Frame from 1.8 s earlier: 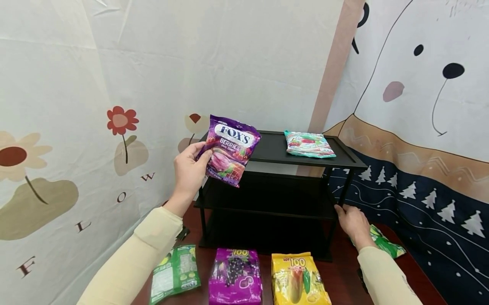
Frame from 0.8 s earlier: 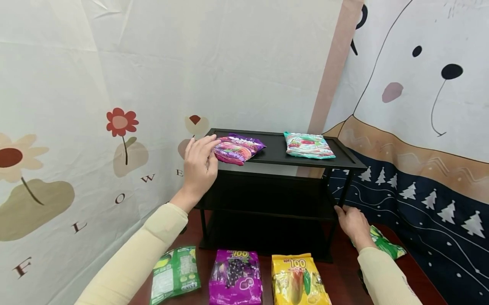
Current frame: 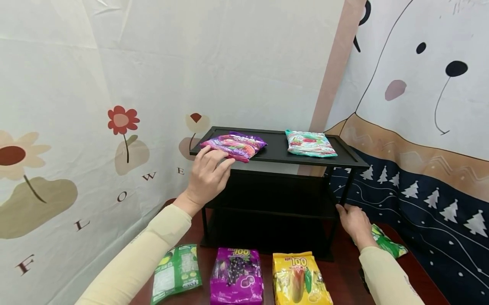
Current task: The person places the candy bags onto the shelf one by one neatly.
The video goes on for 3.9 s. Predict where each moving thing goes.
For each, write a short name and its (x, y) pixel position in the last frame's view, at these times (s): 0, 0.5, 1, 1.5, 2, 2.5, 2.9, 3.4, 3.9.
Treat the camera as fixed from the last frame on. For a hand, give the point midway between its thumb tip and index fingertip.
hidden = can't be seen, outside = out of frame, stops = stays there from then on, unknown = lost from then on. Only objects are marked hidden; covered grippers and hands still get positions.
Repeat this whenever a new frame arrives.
purple Fox's berries candy bag: (235, 147) (240, 143) (242, 142) (245, 141) stops
left hand: (225, 162) (235, 162) (240, 162) (245, 160) (248, 160) (250, 160) (245, 157) (227, 151) (210, 149)

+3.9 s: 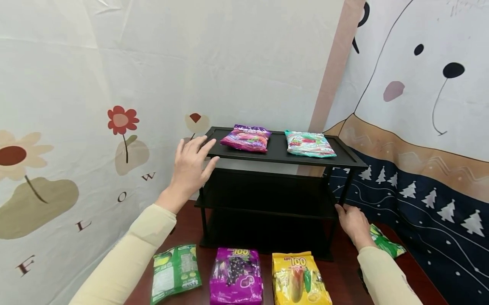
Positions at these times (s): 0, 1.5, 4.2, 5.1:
green Fox's candy bag: (176, 272) (176, 272) (168, 254) (149, 236)
left hand: (210, 149) (157, 192) (151, 242) (138, 219)

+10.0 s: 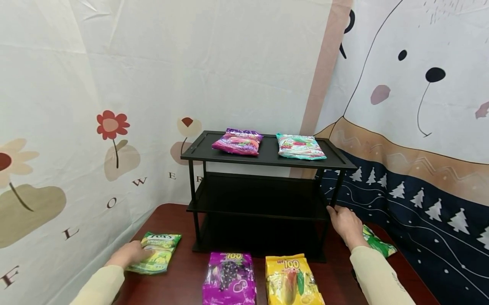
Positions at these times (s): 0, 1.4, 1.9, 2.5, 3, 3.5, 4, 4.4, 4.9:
green Fox's candy bag: hidden (159, 245) (161, 234) (160, 219) (160, 210) (165, 204) (181, 202) (192, 201) (208, 201)

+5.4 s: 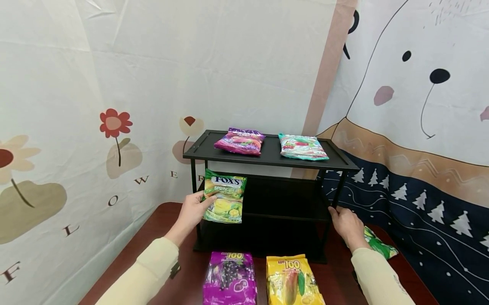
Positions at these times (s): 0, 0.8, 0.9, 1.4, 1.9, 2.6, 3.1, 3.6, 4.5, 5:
green Fox's candy bag: (224, 197) (234, 201) (234, 201) (234, 201) (233, 201) (235, 197) (235, 197) (236, 194) (239, 190) (239, 191)
left hand: (209, 197) (218, 192) (219, 195) (224, 210) (225, 215) (231, 214) (230, 216) (233, 216) stops

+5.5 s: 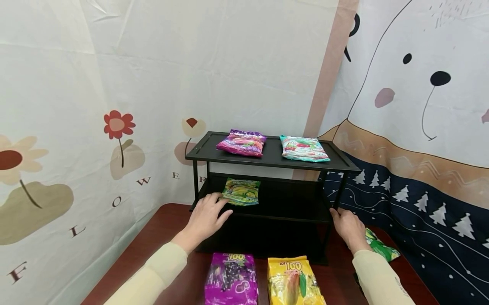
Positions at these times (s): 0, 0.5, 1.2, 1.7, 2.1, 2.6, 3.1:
left hand: (223, 207) (207, 197) (190, 187) (190, 186) (192, 190) (191, 195) (193, 197)

